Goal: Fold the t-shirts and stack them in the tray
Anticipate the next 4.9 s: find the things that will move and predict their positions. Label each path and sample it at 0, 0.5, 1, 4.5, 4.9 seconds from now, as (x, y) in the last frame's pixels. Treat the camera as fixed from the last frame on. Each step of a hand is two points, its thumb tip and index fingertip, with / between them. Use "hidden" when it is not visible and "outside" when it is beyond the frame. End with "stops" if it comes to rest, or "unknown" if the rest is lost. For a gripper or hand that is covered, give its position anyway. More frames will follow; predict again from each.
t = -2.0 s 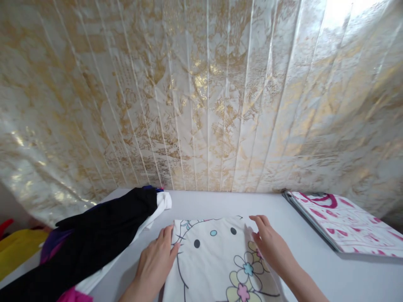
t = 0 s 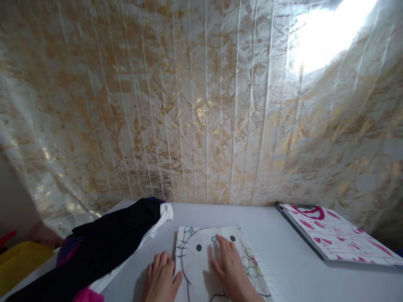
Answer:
white t-shirt with pink collar and sleeves: (215, 268) (219, 263) (218, 260) (216, 272) (217, 268)
right hand: (215, 260)/(215, 237) (199, 251)/(195, 249) (249, 241)/(240, 229) (204, 230)/(192, 228) (201, 285)/(195, 269)

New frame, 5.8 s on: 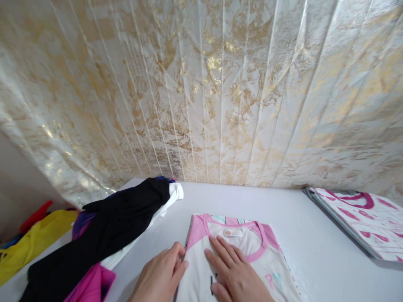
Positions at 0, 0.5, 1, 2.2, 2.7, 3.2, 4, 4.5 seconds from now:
white t-shirt with pink collar and sleeves: (234, 264) (235, 268) (236, 267) (232, 254) (233, 252) (233, 255) stops
left hand: (180, 260)/(182, 261) (190, 266)/(185, 262) (175, 270)/(186, 249) (271, 232)/(277, 235) (273, 228)/(275, 232) (278, 233)/(275, 235) (274, 229)/(275, 228) (269, 223)/(272, 226)

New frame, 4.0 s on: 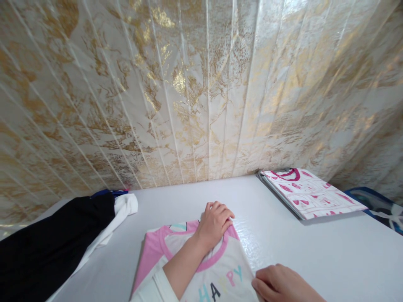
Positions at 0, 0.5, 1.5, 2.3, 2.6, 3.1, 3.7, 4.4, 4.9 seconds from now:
white t-shirt with pink collar and sleeves: (194, 267) (194, 267) (195, 267) (194, 267) (194, 268) (198, 272) (198, 273) (201, 287) (197, 277)
left hand: (233, 221)/(233, 220) (229, 216)/(231, 218) (242, 266)/(232, 224) (242, 263)/(231, 221) (241, 263)/(230, 220) (238, 256)/(249, 256) (241, 240)/(242, 243) (229, 257)/(238, 243) (184, 295)/(186, 255)
right hand: (255, 279)/outside (261, 286)/outside (240, 238)/(236, 239) (239, 237)/(235, 240) (266, 214)/(264, 217) (254, 268)/(258, 281) (252, 284)/(260, 294) (267, 274)/(269, 288) (217, 259)/(221, 229)

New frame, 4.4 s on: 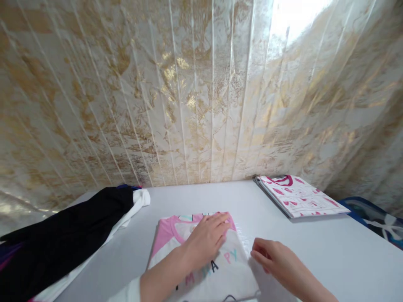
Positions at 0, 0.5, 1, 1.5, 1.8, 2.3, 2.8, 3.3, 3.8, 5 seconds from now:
white t-shirt with pink collar and sleeves: (201, 256) (198, 254) (195, 249) (195, 250) (197, 251) (197, 254) (194, 254) (195, 255) (195, 255) (197, 251)
left hand: (224, 236)/(232, 227) (188, 266)/(191, 235) (169, 218)/(170, 220) (165, 219)/(176, 213) (141, 256)/(143, 266) (134, 291)/(140, 295) (145, 287)/(144, 300) (146, 286)/outside (143, 292)/(151, 285) (161, 295)/(162, 251)
right hand: (253, 251)/(255, 262) (215, 244)/(219, 221) (218, 222)/(210, 214) (218, 214)/(211, 214) (199, 245)/(183, 239) (158, 263)/(143, 271) (165, 260)/(148, 270) (160, 257)/(142, 257) (172, 249)/(154, 233) (161, 234)/(158, 218)

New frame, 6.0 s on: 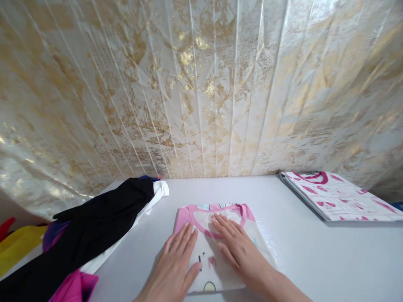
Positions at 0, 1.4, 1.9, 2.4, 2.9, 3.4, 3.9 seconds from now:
white t-shirt with pink collar and sleeves: (217, 246) (222, 237) (221, 238) (221, 240) (221, 240) (217, 240) (216, 239)
left hand: (198, 262)/(200, 233) (245, 209)/(253, 214) (254, 210)/(254, 213) (254, 212)/(253, 212) (254, 211)/(253, 211) (240, 234)/(251, 218) (211, 264)/(221, 239)
right hand: (220, 243)/(212, 222) (279, 271)/(273, 263) (276, 258)/(266, 238) (279, 262)/(271, 260) (283, 266)/(264, 256) (267, 261)/(254, 237) (232, 242)/(231, 217)

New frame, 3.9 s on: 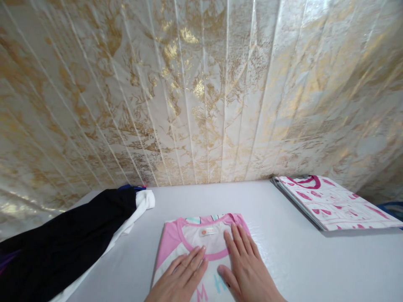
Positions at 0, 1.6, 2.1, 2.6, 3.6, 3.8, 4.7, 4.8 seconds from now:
white t-shirt with pink collar and sleeves: (207, 262) (206, 264) (208, 270) (202, 271) (208, 242) (209, 241) (213, 239) (213, 238)
left hand: (200, 295)/(212, 263) (167, 295)/(177, 271) unknown
right hand: (225, 262)/(223, 233) (177, 219)/(167, 222) (167, 230)/(157, 231) (197, 279)/(181, 274) (190, 228)/(172, 234) (181, 232)/(171, 242) (184, 223)/(168, 228) (179, 221)/(171, 229)

